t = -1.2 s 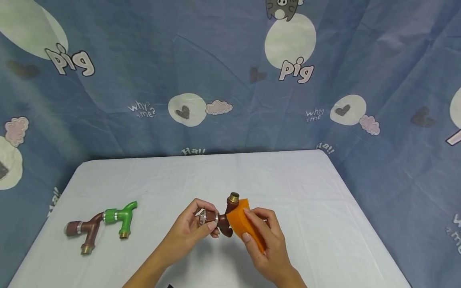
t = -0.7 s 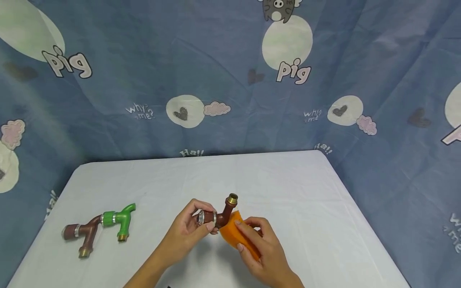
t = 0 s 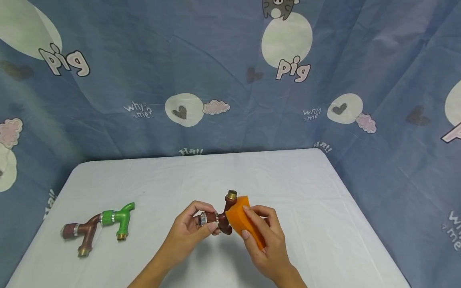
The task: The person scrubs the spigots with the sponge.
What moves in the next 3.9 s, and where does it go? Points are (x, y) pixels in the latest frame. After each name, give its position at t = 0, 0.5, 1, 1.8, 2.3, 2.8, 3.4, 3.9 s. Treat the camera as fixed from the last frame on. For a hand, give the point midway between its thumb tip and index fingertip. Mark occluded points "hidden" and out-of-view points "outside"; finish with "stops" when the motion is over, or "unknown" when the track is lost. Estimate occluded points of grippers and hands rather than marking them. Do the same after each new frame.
orange sponge: (243, 219) (231, 235) (249, 219) (247, 213) (240, 227) (249, 217) (243, 224) (247, 222)
right hand: (236, 220) (226, 234) (242, 219) (240, 219) (233, 234) (241, 223) (239, 229) (241, 224)

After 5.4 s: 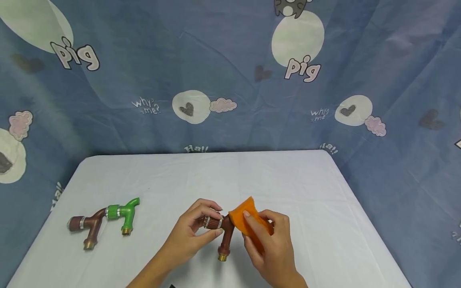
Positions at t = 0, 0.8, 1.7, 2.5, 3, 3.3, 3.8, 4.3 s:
orange sponge: (248, 218) (245, 217) (253, 213) (257, 214) (258, 214) (254, 217) (258, 217) (250, 220)
right hand: (240, 223) (238, 220) (246, 215) (249, 216) (250, 216) (247, 220) (249, 218) (244, 223)

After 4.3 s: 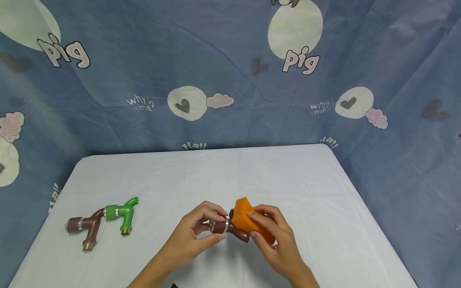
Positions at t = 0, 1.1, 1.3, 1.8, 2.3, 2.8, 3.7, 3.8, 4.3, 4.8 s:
brown spigot: (229, 227) (226, 221) (226, 218) (222, 212) (221, 212) (218, 210) (219, 216) (219, 216) (214, 216) (220, 214)
orange sponge: (249, 218) (250, 221) (249, 223) (249, 227) (242, 227) (239, 236) (227, 255) (233, 250) (234, 230) (241, 231)
left hand: (216, 228) (211, 218) (209, 215) (205, 208) (205, 208) (201, 205) (203, 208) (204, 207) (209, 209) (214, 213)
right hand: (242, 222) (239, 221) (239, 223) (244, 227) (235, 228) (232, 236) (223, 251) (229, 246) (229, 232) (235, 231)

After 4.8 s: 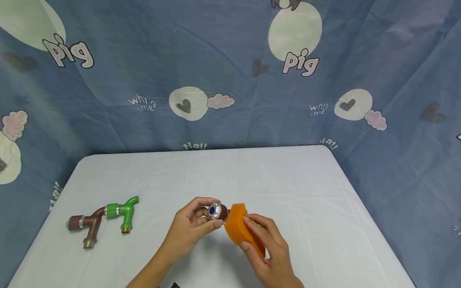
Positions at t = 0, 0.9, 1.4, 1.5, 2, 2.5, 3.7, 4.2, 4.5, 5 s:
brown spigot: (220, 213) (227, 230) (223, 222) (224, 220) (222, 218) (229, 236) (222, 222) (222, 224) (223, 225) (225, 221)
orange sponge: (241, 229) (249, 221) (239, 230) (239, 230) (238, 230) (239, 223) (236, 230) (235, 233) (242, 222) (239, 228)

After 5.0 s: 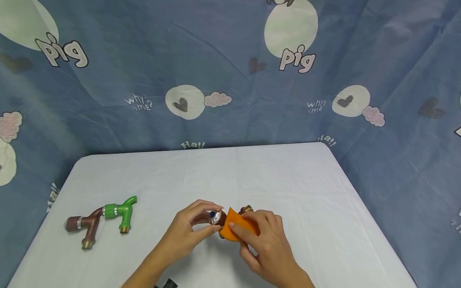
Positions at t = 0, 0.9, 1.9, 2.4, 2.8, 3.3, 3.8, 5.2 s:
brown spigot: (221, 220) (221, 221) (243, 193) (263, 187) stops
green spigot: (122, 211) (122, 211) (122, 211) (122, 211) (122, 211) (122, 211) (122, 211) (178, 210)
orange sponge: (237, 226) (238, 227) (280, 220) (281, 218) (277, 220) (274, 221) (271, 221) (255, 225)
left hand: (215, 217) (217, 217) (227, 191) (247, 186) (250, 189) (224, 182) (131, 186) (165, 209)
right hand: (229, 231) (232, 232) (274, 220) (274, 219) (271, 220) (268, 220) (265, 221) (249, 226)

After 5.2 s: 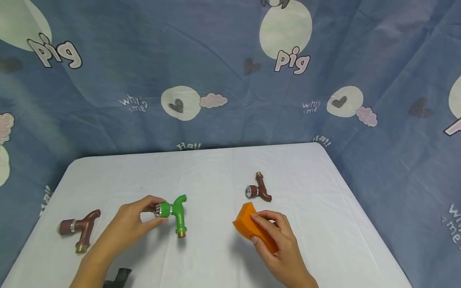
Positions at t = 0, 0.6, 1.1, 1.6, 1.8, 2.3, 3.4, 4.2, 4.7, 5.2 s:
green spigot: (174, 211) (225, 256) (216, 228) (217, 222) (214, 225) (218, 223) (218, 224) (218, 225) (214, 222) (211, 218)
orange sponge: (251, 226) (217, 229) (232, 223) (247, 214) (232, 223) (246, 212) (247, 211) (240, 220) (233, 228) (235, 231)
left hand: (161, 210) (207, 228) (208, 225) (205, 221) (208, 221) (205, 218) (204, 219) (204, 222) (204, 219) (193, 214)
right hand: (245, 226) (213, 235) (229, 229) (239, 219) (229, 229) (240, 218) (240, 217) (236, 226) (231, 231) (233, 234)

